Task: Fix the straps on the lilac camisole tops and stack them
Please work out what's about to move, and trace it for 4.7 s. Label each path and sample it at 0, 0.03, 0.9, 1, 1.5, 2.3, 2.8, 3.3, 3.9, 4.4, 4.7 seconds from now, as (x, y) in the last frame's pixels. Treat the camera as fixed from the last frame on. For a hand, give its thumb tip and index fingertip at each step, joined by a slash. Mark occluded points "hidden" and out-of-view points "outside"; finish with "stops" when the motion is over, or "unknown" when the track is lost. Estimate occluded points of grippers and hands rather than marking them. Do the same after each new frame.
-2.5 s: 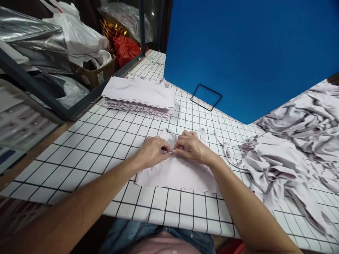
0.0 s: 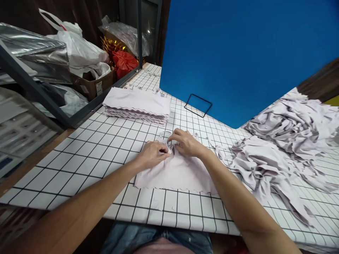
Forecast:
lilac camisole top: (176, 171) (176, 171) (179, 165) (179, 166) (223, 216) stops
lilac camisole top: hidden hidden hidden hidden hidden (277, 182) (231, 190) (205, 191) (222, 198) (210, 150) (207, 150)
left hand: (169, 154)/(167, 158) (169, 154)/(167, 157) (169, 153)/(166, 154) (167, 150)/(166, 143) (171, 159)/(171, 145) (199, 171)/(194, 163) (228, 185)/(219, 179) (195, 162)/(190, 167) (222, 188)/(215, 179) (168, 111)/(172, 111) (171, 113)/(177, 110)
right hand: (178, 145)/(170, 143) (178, 145)/(169, 143) (165, 126)/(168, 126) (164, 128)/(167, 128) (189, 171)/(189, 153) (253, 159)/(248, 163) (300, 134)/(285, 136) (230, 171)/(227, 167) (226, 187)/(221, 187) (267, 155)/(257, 157) (265, 146)/(254, 152)

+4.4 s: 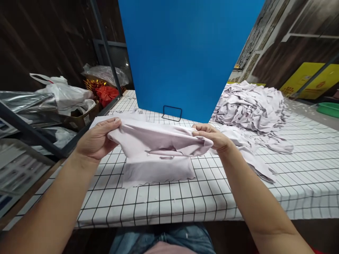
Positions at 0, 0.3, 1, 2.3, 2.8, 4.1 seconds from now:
lilac camisole top: (158, 140) (159, 141) (166, 130) (158, 142) (163, 138) (152, 135)
left hand: (124, 123)/(126, 122) (129, 123)/(134, 121) (165, 121)/(167, 109) (155, 119)/(157, 113) (152, 133)/(152, 117) (131, 104)/(133, 104)
right hand: (193, 133)/(195, 137) (192, 128)/(194, 134) (174, 127)/(171, 129) (162, 138)/(162, 141) (180, 122)/(182, 128) (163, 151)/(162, 155)

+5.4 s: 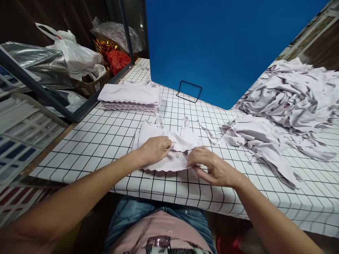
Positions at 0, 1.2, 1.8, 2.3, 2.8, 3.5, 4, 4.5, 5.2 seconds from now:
lilac camisole top: (174, 152) (179, 113) (173, 145) (175, 144) (177, 141) (180, 134) (180, 78) (177, 52) (170, 131)
left hand: (168, 150)/(167, 151) (126, 93)/(128, 89) (141, 129)/(144, 128) (152, 137)/(142, 131) (156, 136)/(144, 133) (153, 126)/(153, 123) (133, 75)/(142, 68) (139, 42)/(135, 41) (139, 132)/(142, 130)
right hand: (196, 169)/(188, 171) (239, 102)/(239, 103) (196, 131)/(198, 133) (201, 134)/(203, 136) (204, 127)/(206, 130) (213, 120)/(217, 124) (249, 64)/(247, 68) (235, 30)/(232, 33) (207, 143)/(202, 141)

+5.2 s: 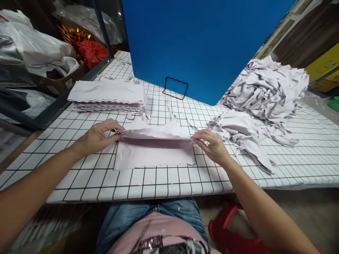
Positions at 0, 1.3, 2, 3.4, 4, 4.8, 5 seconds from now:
lilac camisole top: (157, 133) (158, 147) (159, 147) (156, 148) stops
left hand: (122, 136)/(126, 134) (118, 166)/(125, 164) (119, 165)/(123, 164) (124, 166)/(132, 151) (182, 134)/(180, 127) stops
right hand: (195, 142)/(191, 140) (196, 167)/(194, 165) (193, 169)/(186, 155) (191, 150)/(194, 148) (168, 114)/(173, 114) (195, 139)/(190, 137) (185, 123)/(188, 131)

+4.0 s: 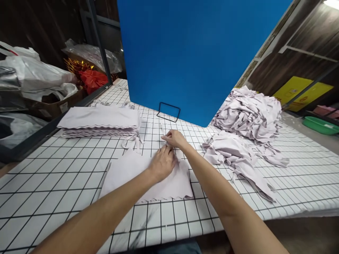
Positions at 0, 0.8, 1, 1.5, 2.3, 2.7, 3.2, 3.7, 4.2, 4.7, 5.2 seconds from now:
lilac camisole top: (148, 176) (146, 177) (147, 177) (146, 178) (152, 181) (149, 182) (150, 183) (150, 184) (149, 185) (148, 185) (142, 176)
left hand: (176, 158)/(175, 151) (178, 161)/(175, 152) (178, 160)/(175, 151) (178, 160)/(175, 146) (171, 159)/(170, 159) (168, 166)/(166, 165) (168, 166)/(167, 168) (168, 165)/(166, 169) (168, 165)/(165, 169) (166, 163)/(165, 163) (178, 197)/(183, 179)
right hand: (162, 137)/(167, 137) (190, 167)/(185, 164) (179, 148)/(182, 155) (187, 158)/(189, 164) (187, 135)/(186, 137) (170, 158)/(174, 161) (171, 161)/(173, 164) (172, 161)/(173, 164) (171, 163)/(173, 166) (168, 158)/(170, 157) (169, 135)/(171, 131)

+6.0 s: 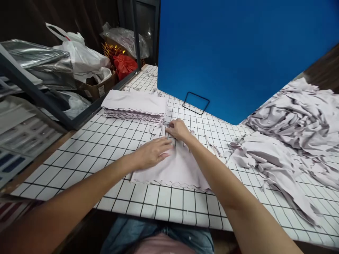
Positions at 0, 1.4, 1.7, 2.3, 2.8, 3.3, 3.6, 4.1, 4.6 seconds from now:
lilac camisole top: (174, 167) (169, 170) (164, 170) (172, 168) (167, 168) stops
left hand: (170, 156)/(176, 148) (164, 159)/(165, 156) (165, 161)/(170, 149) (166, 160)/(170, 139) (163, 144)/(165, 147) (165, 153)/(163, 151) (166, 153)/(165, 152) stops
right hand: (168, 127)/(169, 126) (157, 146)/(162, 147) (173, 170)/(172, 175) (176, 143)/(173, 143) (165, 141)/(167, 143) (167, 146)/(173, 150) (168, 149)/(173, 151) stops

